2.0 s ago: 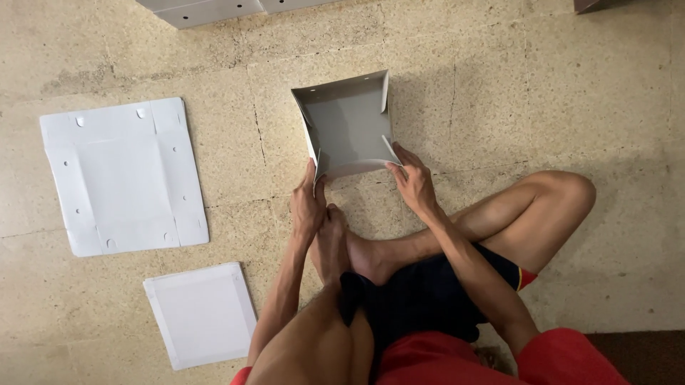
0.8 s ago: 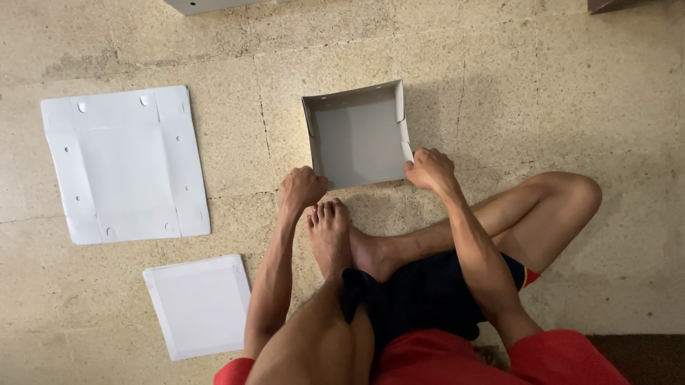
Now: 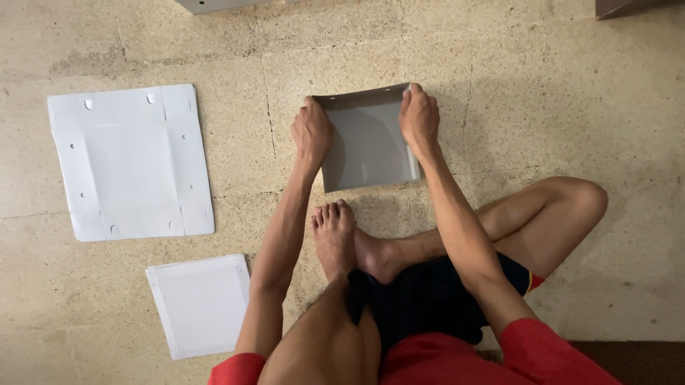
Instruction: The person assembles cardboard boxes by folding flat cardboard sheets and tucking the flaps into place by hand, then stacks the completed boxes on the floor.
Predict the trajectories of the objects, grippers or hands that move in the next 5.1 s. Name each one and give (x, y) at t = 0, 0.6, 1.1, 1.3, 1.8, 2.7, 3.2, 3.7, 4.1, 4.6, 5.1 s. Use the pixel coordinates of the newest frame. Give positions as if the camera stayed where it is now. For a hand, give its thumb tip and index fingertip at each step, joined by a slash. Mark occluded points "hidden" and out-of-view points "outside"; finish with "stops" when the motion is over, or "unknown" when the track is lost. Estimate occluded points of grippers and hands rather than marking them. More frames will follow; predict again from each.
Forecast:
open cardboard box with gray interior: (365, 138) (365, 136) (366, 135) (365, 135) (369, 143) (370, 147) (368, 145) (368, 142) (374, 119) (364, 127) (362, 126)
left hand: (319, 112)/(315, 109) (312, 111)/(315, 111) (313, 110)/(315, 108) (310, 111)/(313, 109) (330, 151)/(306, 140) (328, 189)/(323, 202) (319, 123)/(316, 125) (315, 120)/(315, 122) (306, 105)/(283, 90) (355, 196)/(321, 156) (347, 190)/(324, 155)
right hand: (406, 93)/(409, 92) (403, 101)/(406, 94) (405, 90)/(405, 92) (406, 89)/(407, 93) (406, 139)/(421, 142) (417, 176)/(433, 182) (412, 106)/(413, 112) (410, 105)/(412, 107) (426, 103)/(427, 95) (413, 168)/(428, 134) (407, 171)/(416, 143)

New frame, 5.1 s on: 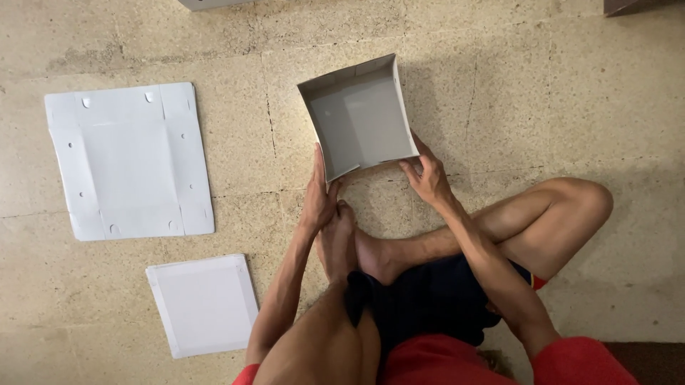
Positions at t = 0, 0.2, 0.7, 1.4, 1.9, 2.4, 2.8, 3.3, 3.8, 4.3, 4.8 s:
open cardboard box with gray interior: (356, 119) (357, 116) (340, 113) (362, 114) (344, 108) (367, 121) (360, 118) (347, 113) (316, 114) (345, 146) (363, 28)
left hand: (342, 181)/(320, 146) (331, 168)/(326, 143) (317, 158)/(288, 142) (336, 174)/(329, 146) (318, 163)/(284, 151) (333, 163)/(321, 137) (336, 166)/(327, 148) (316, 165)/(279, 163) (294, 174)/(288, 148) (306, 191)/(307, 201) (297, 65)/(296, 69)
right hand: (401, 162)/(409, 134) (400, 159)/(400, 142) (384, 189)/(382, 175) (403, 154)/(410, 129) (377, 194)/(372, 179) (398, 170)/(415, 136) (400, 158)/(402, 145) (371, 196)/(379, 170) (384, 161)/(398, 136) (392, 168)/(402, 182) (406, 71)/(416, 94)

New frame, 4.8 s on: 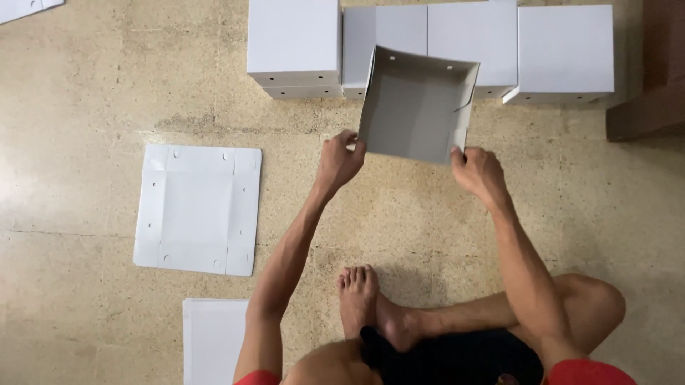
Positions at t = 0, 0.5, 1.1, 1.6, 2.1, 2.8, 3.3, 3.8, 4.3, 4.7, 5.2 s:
open cardboard box with gray interior: (416, 106) (410, 39) (423, 52) stops
left hand: (362, 141)/(360, 141) (364, 59)/(354, 62) (358, 120)/(354, 106) (281, 282)/(273, 265) outside outside outside outside outside outside outside
right hand: (454, 154)/(461, 173) (458, 61)/(463, 83) (483, 64)/(489, 61) (411, 212)/(427, 193) (318, 299)/(314, 274) (216, 361)/(216, 321) (231, 351)/(226, 328) (232, 351)/(219, 328) (232, 348)/(227, 321) (232, 349)/(230, 323) (227, 355)/(222, 324)

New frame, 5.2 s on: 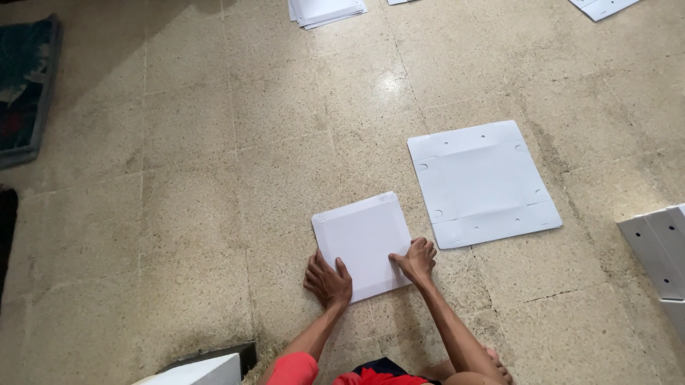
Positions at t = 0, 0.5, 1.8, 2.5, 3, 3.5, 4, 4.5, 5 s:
small flat white-and-gray cardboard sheet: (363, 247) (362, 248) (359, 248) (352, 238) (356, 235) (383, 251) (599, 343) outside outside
left hand: (339, 259)/(320, 250) (339, 260)/(319, 250) (335, 261)/(316, 250) (334, 252)/(315, 242) (337, 250)/(318, 239) (340, 250)/(323, 246) (346, 255)/(328, 249) (358, 248)/(340, 241) (513, 369)/(551, 364)
right hand: (390, 255)/(413, 243) (390, 258)/(410, 243) (394, 254)/(390, 240) (389, 249)/(383, 247) (395, 246)/(389, 245) (425, 261)/(421, 281) outside outside outside

